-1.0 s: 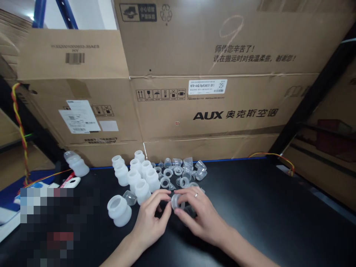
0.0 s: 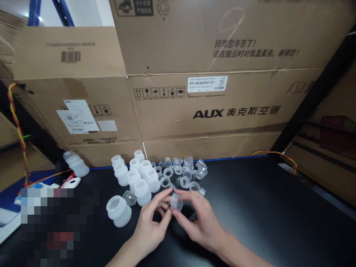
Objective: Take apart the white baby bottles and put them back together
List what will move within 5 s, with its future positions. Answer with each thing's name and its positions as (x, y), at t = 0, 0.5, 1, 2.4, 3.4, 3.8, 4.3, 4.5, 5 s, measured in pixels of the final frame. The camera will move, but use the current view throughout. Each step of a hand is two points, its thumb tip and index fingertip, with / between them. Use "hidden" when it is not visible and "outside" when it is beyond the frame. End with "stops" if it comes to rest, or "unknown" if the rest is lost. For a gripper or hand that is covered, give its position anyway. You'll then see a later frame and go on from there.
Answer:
white baby bottle body: (143, 193) (143, 193) (143, 193) (143, 193) (142, 191) (167, 210) (179, 218) (180, 208) (173, 195)
translucent screw ring: (176, 202) (181, 197) (182, 195) (180, 211) (182, 193) (182, 195) (180, 208) (181, 198) (183, 188)
clear silicone nipple: (172, 199) (174, 196) (174, 194) (186, 209) (187, 192) (186, 191) (181, 205) (182, 195) (188, 184)
left hand: (171, 209)/(172, 190) (165, 209)/(167, 182) (160, 203)/(166, 183) (161, 262)/(167, 242) (145, 184)/(139, 182) (169, 209)/(168, 196) (182, 219)/(180, 200) (185, 207)/(186, 194) (185, 197)/(183, 188)
right hand: (178, 213)/(178, 203) (184, 207)/(185, 193) (185, 205)/(188, 184) (182, 223)/(182, 185) (184, 201)/(186, 189) (184, 199)/(184, 190) (182, 210)/(177, 201) (184, 199)/(178, 189) (190, 194)/(192, 178)

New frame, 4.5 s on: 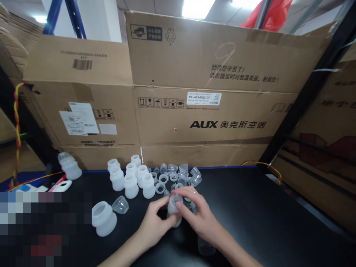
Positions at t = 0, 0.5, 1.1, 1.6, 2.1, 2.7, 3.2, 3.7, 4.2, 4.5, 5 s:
white baby bottle body: (174, 214) (168, 201) (169, 203) (169, 204) (172, 206) (176, 216) (167, 199) (167, 199) (169, 201) (173, 206) (172, 209)
translucent screw ring: (176, 202) (178, 194) (180, 198) (180, 200) (184, 202) (186, 211) (175, 192) (176, 192) (178, 194) (183, 201) (183, 206)
clear silicone nipple: (177, 200) (183, 190) (185, 195) (186, 197) (189, 201) (185, 194) (181, 189) (181, 188) (182, 188) (189, 199) (190, 204)
clear dome cap: (206, 245) (206, 245) (206, 245) (206, 245) (206, 245) (206, 245) (206, 245) (206, 245) (200, 183) (195, 198) (192, 204)
left hand: (180, 213)/(181, 200) (180, 203)/(178, 194) (181, 209)/(180, 198) (183, 211)/(180, 198) (183, 216)/(180, 200) (183, 218)/(182, 207) (176, 202)/(171, 192) (176, 201)/(171, 193) (177, 204)/(174, 194) (179, 211)/(178, 194) (180, 216)/(181, 200)
right hand: (179, 204)/(174, 194) (185, 200)/(187, 184) (187, 204)/(187, 178) (189, 199)/(183, 198) (188, 196)/(199, 206) (181, 204)/(185, 208) (207, 200)/(192, 191) (217, 251)/(198, 224) (199, 195)/(195, 183) (193, 206)/(187, 195) (190, 217)/(185, 201)

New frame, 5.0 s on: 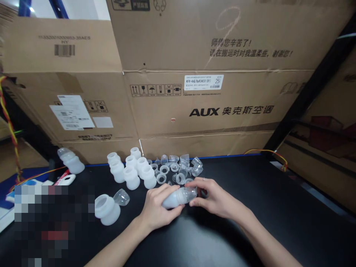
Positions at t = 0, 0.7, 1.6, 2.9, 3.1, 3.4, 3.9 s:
white baby bottle body: (172, 199) (178, 193) (224, 165) stops
translucent screw ring: (183, 195) (187, 184) (228, 157) stops
clear silicone nipple: (190, 194) (193, 180) (229, 153) stops
clear dome cap: (190, 194) (194, 180) (230, 154) stops
translucent screw ring: (190, 185) (190, 185) (190, 185) (187, 192) (187, 194) (182, 189) (181, 187)
clear silicone nipple: hidden hidden (170, 185) (180, 192) (181, 195) (176, 193) (175, 189)
left hand: (180, 204)/(181, 190) (184, 204)/(179, 183) (169, 189)/(174, 184) (182, 200)/(185, 200) (186, 204)/(185, 203) (181, 198)/(180, 201) (177, 194)/(177, 193)
right hand: (190, 205)/(185, 191) (192, 183)/(198, 186) (223, 160)/(229, 150) (185, 189)/(186, 188) (187, 191)/(186, 191) (184, 194)/(180, 186) (182, 194)/(182, 184)

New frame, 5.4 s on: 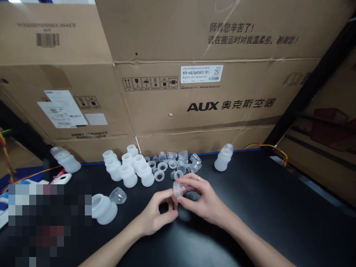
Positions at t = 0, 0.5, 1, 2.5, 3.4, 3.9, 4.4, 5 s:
white baby bottle body: (146, 176) (146, 176) (146, 176) (170, 194) (174, 204) (177, 207) (178, 211) (166, 198)
translucent screw ring: (178, 189) (179, 194) (183, 191) (181, 184) (177, 191) (179, 198) (180, 200) (178, 194)
clear silicone nipple: (185, 189) (183, 190) (187, 186) (188, 182) (179, 188) (179, 196) (181, 197) (185, 192)
left hand: (179, 214)/(185, 202) (171, 216)/(185, 202) (177, 205)/(179, 211) (167, 195)/(172, 194) (177, 201)/(182, 188) (183, 212)/(187, 201) (185, 215)/(190, 201) (177, 204)/(179, 190)
right hand: (179, 200)/(174, 183) (175, 198)/(181, 195) (176, 194)/(186, 192) (182, 189)/(183, 176) (181, 198)/(178, 181) (181, 208)/(176, 180) (181, 205)/(175, 181) (178, 200)/(177, 192)

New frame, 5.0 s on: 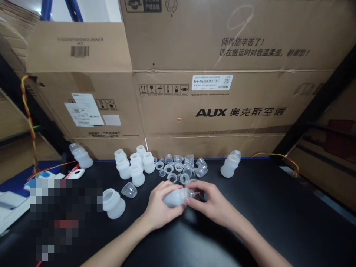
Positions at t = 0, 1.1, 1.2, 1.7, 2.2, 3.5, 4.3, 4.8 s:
clear dome cap: (202, 171) (202, 171) (202, 171) (202, 171) (200, 171) (207, 170) (197, 182) (194, 184)
right hand: (185, 200)/(183, 193) (190, 191)/(195, 200) (189, 195)/(189, 192) (184, 201)/(185, 197) (202, 179)/(194, 170) (210, 176)/(203, 169) (204, 171)/(197, 168) (200, 176)/(194, 174)

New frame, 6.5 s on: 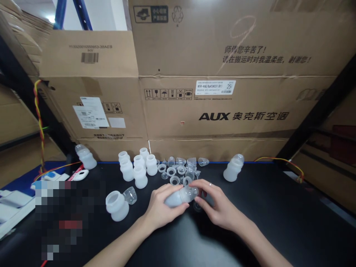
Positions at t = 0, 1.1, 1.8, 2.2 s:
white baby bottle body: (174, 198) (179, 210) (182, 211) (183, 209)
translucent screw ring: (186, 194) (192, 208) stops
clear silicone nipple: (192, 192) (199, 207) hidden hidden
clear dome cap: (192, 193) (198, 207) stops
left hand: (185, 204)/(184, 188) (190, 218)/(190, 198) (191, 216)/(190, 201) (191, 212)/(191, 199)
right hand: (197, 199)/(189, 189) (199, 194)/(203, 204) (190, 194)/(201, 212) (191, 190)/(199, 207)

